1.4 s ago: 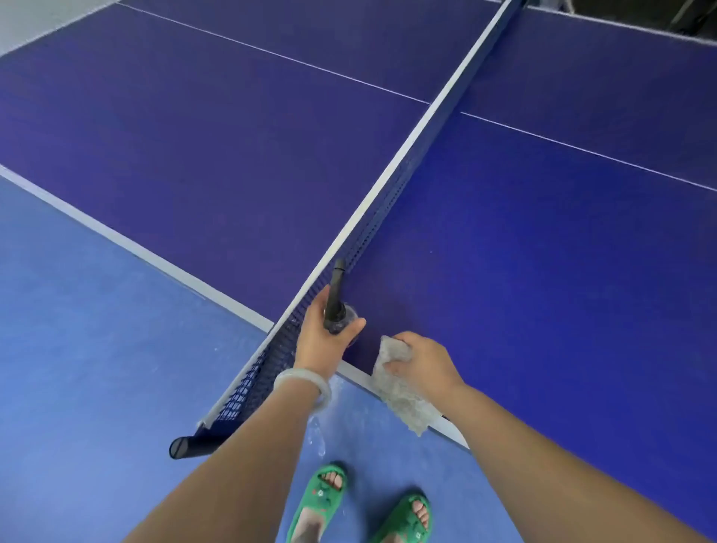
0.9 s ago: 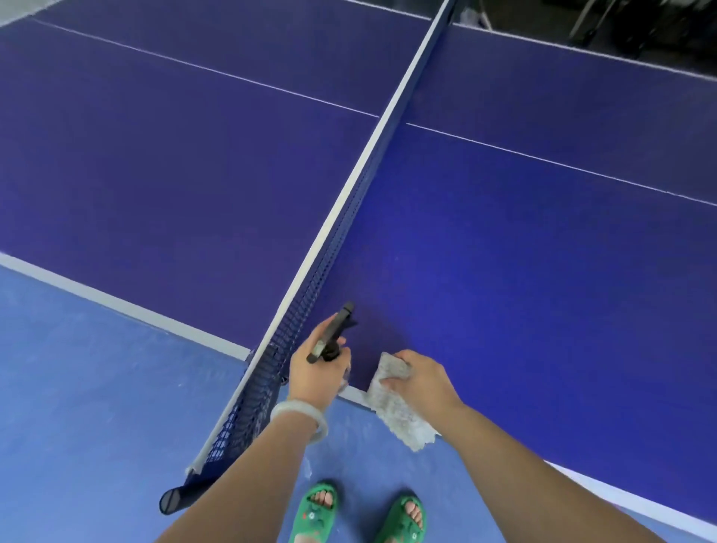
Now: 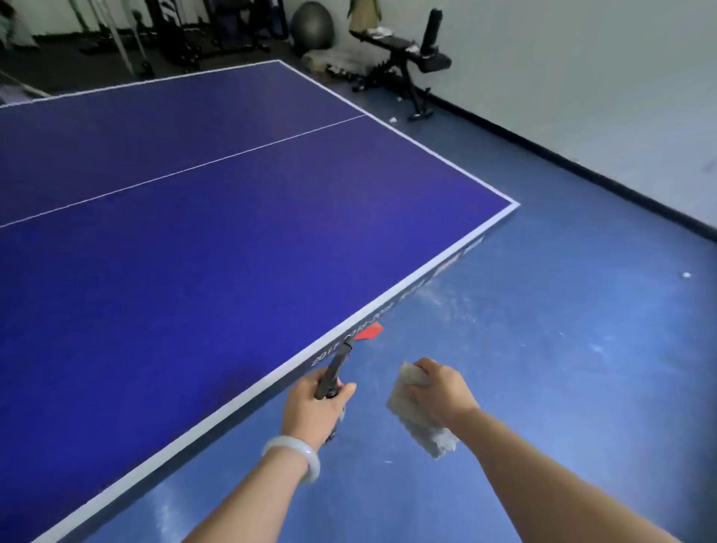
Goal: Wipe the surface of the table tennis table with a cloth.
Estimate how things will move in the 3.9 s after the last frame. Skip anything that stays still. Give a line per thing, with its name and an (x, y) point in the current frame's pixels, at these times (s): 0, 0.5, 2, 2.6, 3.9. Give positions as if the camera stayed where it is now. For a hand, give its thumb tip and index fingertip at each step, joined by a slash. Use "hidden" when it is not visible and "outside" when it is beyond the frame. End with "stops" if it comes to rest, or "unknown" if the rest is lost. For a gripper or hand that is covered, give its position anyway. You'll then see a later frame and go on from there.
clear spray bottle with black trigger head: (332, 391) (603, 393) outside outside outside
light grey cleaning cloth: (416, 411) (678, 458) outside outside outside
left hand: (351, 385)/(337, 391) (627, 398)/(608, 399) outside outside outside
right hand: (412, 389)/(409, 381) (675, 433)/(678, 426) outside outside outside

